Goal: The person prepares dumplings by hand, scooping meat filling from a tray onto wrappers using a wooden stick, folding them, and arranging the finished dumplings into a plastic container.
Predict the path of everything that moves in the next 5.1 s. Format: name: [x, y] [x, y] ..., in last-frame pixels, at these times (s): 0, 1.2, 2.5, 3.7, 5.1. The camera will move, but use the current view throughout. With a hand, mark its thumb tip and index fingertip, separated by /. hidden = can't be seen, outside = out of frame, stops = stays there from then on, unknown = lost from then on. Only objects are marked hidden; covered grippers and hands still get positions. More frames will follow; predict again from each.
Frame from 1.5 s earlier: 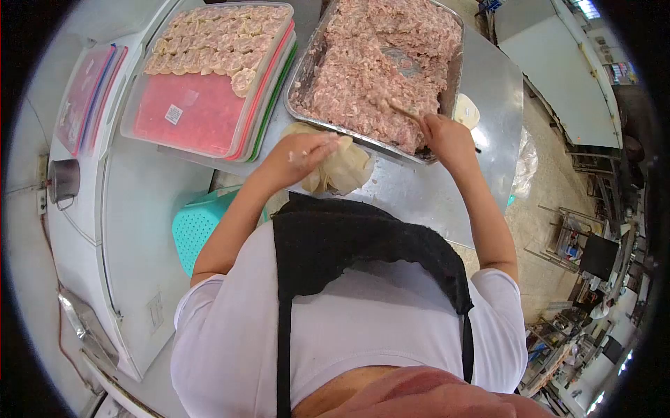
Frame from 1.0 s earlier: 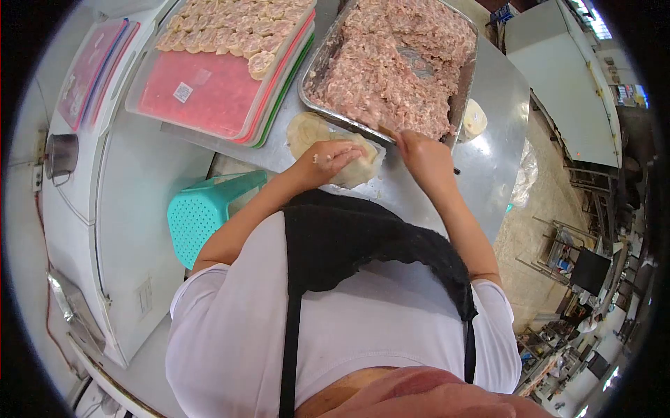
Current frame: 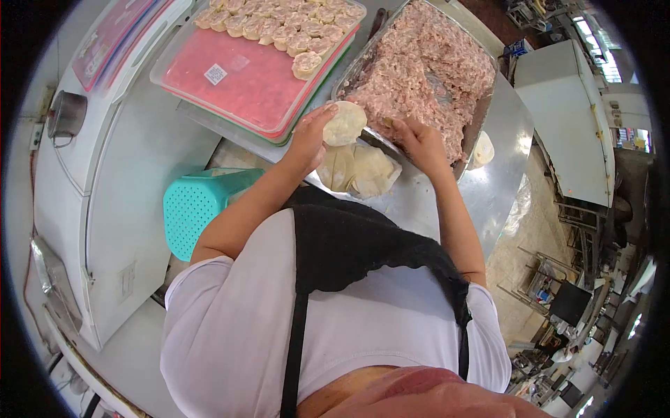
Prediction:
wooden stick: [398, 125] [419, 108] [445, 128] [451, 140] [422, 178]
dumpling wrapper / dumpling: [343, 122] [397, 91] [413, 108] [418, 117] [271, 57]
left hand: [334, 106]/[346, 103] [373, 59]/[399, 62] [388, 73]/[415, 77] [426, 129]/[423, 100] [267, 72]/[274, 32]
right hand: [398, 123]/[395, 125] [430, 120]/[432, 107] [466, 144]/[464, 134] [468, 156]/[467, 149] [425, 188]/[420, 178]

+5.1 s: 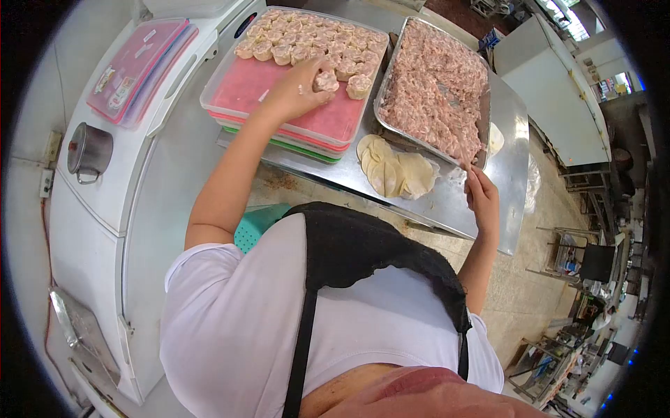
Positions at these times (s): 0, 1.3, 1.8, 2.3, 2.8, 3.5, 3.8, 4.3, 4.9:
wooden stick: [466, 165] [462, 143] [479, 147] [474, 165] [488, 117] [455, 124] [465, 122] [456, 130] [462, 119]
dumpling wrapper / dumpling: hidden hidden hidden [428, 152] [437, 150] [423, 122] [415, 100] [399, 108] [449, 107]
left hand: [328, 93]/[328, 59] [429, 179]/[431, 167] [420, 176]/[421, 166] [421, 135]/[423, 135] [431, 139]/[433, 133] [422, 107]/[423, 102] [413, 87]/[413, 78] [393, 96]/[395, 87] [429, 79]/[447, 87]
right hand: [470, 171]/[463, 166] [472, 147]/[474, 147] [492, 146]/[496, 150] [478, 164]/[482, 170] [496, 123]/[498, 126] [472, 137]/[472, 138] [477, 131]/[476, 131] [461, 132]/[463, 136] [475, 130]/[472, 122]

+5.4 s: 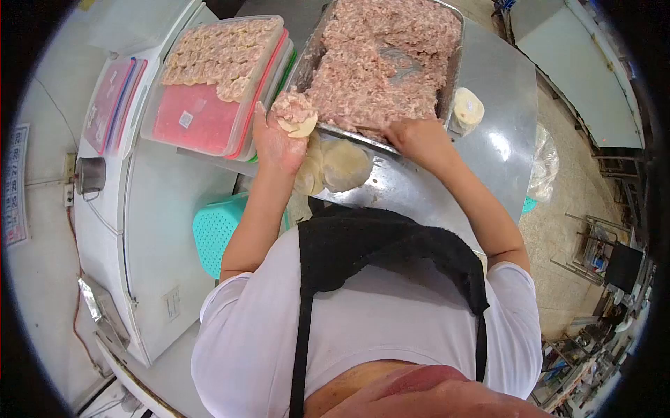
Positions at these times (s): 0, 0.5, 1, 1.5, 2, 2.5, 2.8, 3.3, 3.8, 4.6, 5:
wooden stick: [375, 130] [364, 102] [355, 95] [397, 99] [399, 105] [311, 111] [245, 104] [281, 117] [354, 137] [309, 137] [236, 81]
dumpling wrapper / dumpling: [295, 114] [327, 97] [329, 78] [364, 88] [352, 93] [276, 111] [215, 112] [183, 108] [207, 92] [200, 91] [190, 118]
left hand: [257, 101]/[287, 89] [285, 68]/[325, 63] [290, 49]/[332, 46] [379, 115]/[387, 74] [366, 112]/[353, 85] [287, 129]/[289, 98] [226, 134]/[227, 104] [188, 121]/[188, 99] [212, 99]/[201, 62] [204, 95]/[189, 68] [178, 130]/[194, 92]
right hand: [386, 130]/[401, 132] [379, 115]/[381, 107] [388, 116]/[382, 95] [432, 116]/[426, 107] [425, 118]/[422, 109] [342, 128]/[342, 112] [270, 114]/[275, 93] [291, 139]/[299, 125] [359, 167]/[360, 158] [321, 155]/[319, 148] [232, 129]/[239, 108]

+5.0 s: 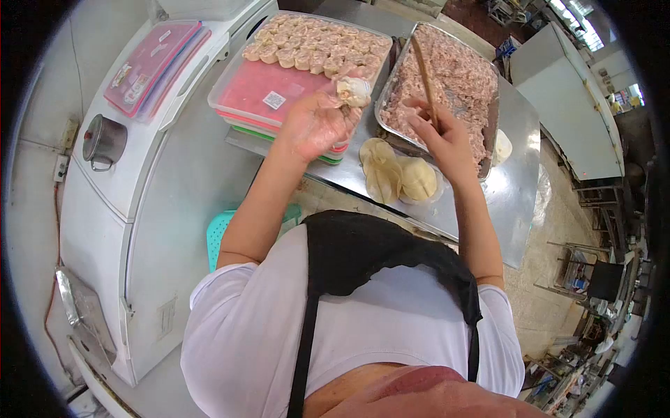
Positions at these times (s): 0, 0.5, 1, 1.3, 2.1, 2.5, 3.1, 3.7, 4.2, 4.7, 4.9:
wooden stick: [424, 82] [444, 86] [539, 121] [496, 113] [472, 124] [533, 139] [518, 134] [514, 157] [496, 165] [505, 166] [515, 150]
dumpling wrapper / dumpling: [353, 92] [409, 121] [437, 125] [453, 141] [451, 131] [459, 146] [497, 173] [460, 206] [467, 185] [462, 147] [461, 132]
thin translucent plastic scrap: [361, 88] [424, 123] [496, 140] [466, 140] [491, 158] [501, 165] [498, 159] [500, 178] [488, 183] [488, 202] [488, 202]
left hand: [341, 97]/[359, 70] [418, 140]/[421, 96] [436, 137]/[438, 108] [447, 150]/[454, 116] [451, 140]/[451, 110] [451, 153]/[465, 112] [493, 170]/[508, 136] [458, 204]/[474, 200] [466, 195]/[475, 175] [473, 156]/[469, 139] [466, 136]/[463, 122]
right hand: [411, 119]/[407, 103] [434, 124]/[430, 120] [514, 136]/[511, 131] [479, 137]/[472, 133] [449, 152]/[457, 149] [507, 158]/[506, 154] [509, 155]/[504, 155] [512, 174]/[507, 172] [496, 178]/[494, 171] [508, 173]/[508, 166] [525, 165]/[518, 164]

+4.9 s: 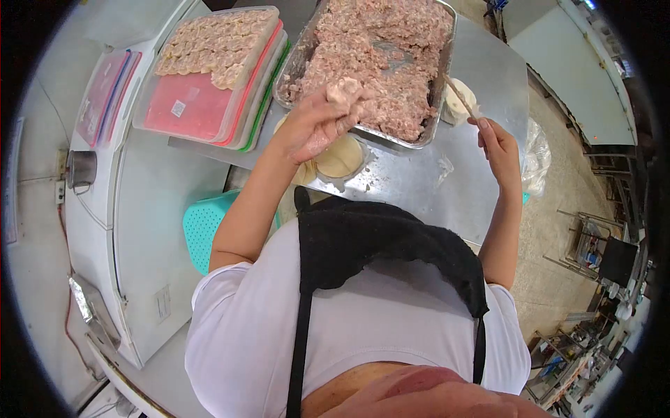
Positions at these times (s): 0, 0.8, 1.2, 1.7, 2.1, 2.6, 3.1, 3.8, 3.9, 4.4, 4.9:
wooden stick: [463, 101] [498, 152] [382, 127] [314, 91] [375, 91] [373, 107] [393, 80] [411, 92] [393, 102] [381, 90] [408, 65]
dumpling wrapper / dumpling: [343, 92] [310, 110] [347, 112] [270, 85] [188, 89] [206, 78] stops
left hand: [341, 95]/[350, 77] [310, 142]/[336, 87] [356, 141]/[371, 108] [288, 101]/[282, 72] [194, 98]/[185, 72] [208, 81]/[203, 43] [196, 68]/[189, 34] [345, 160]/[348, 145] [341, 160]/[344, 145] [331, 154]/[336, 138] [315, 137]/[330, 128]
right hand: [478, 120]/[472, 120] [481, 171]/[489, 169] [415, 155]/[417, 137] [352, 107]/[357, 97] [386, 119]/[388, 112] [374, 129]/[371, 127] [415, 96]/[415, 115] [429, 106]/[434, 108] [410, 108]/[422, 113] [392, 94]/[399, 99] [416, 68]/[422, 74]

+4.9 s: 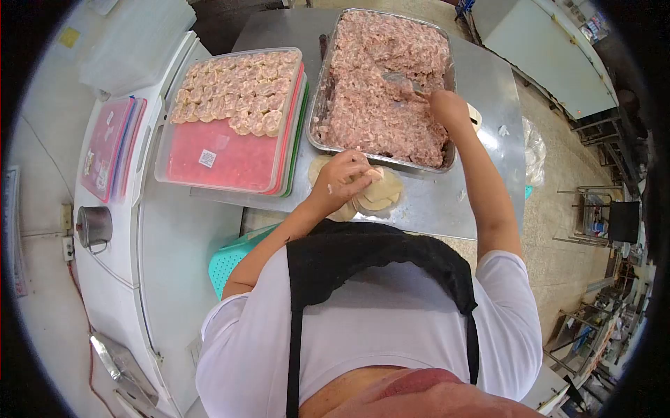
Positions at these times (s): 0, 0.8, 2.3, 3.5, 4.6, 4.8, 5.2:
wooden stick: [421, 95] [393, 103] [380, 131] [389, 130] [381, 118] [394, 118] [407, 128]
dumpling wrapper / dumpling: hidden hidden [361, 175] [344, 181] [365, 105] [360, 109] [334, 110]
left hand: [367, 177]/[377, 167] [389, 186]/[392, 178] [354, 167]/[363, 161] [334, 173]/[333, 163] [323, 85]/[360, 80] [318, 88]/[354, 80] [303, 100]/[322, 85]
right hand: [429, 97]/[434, 101] [401, 103]/[408, 106] [400, 133]/[408, 134] [394, 129]/[403, 134] [405, 127]/[405, 119] [416, 130]/[416, 119] [425, 125]/[437, 129]

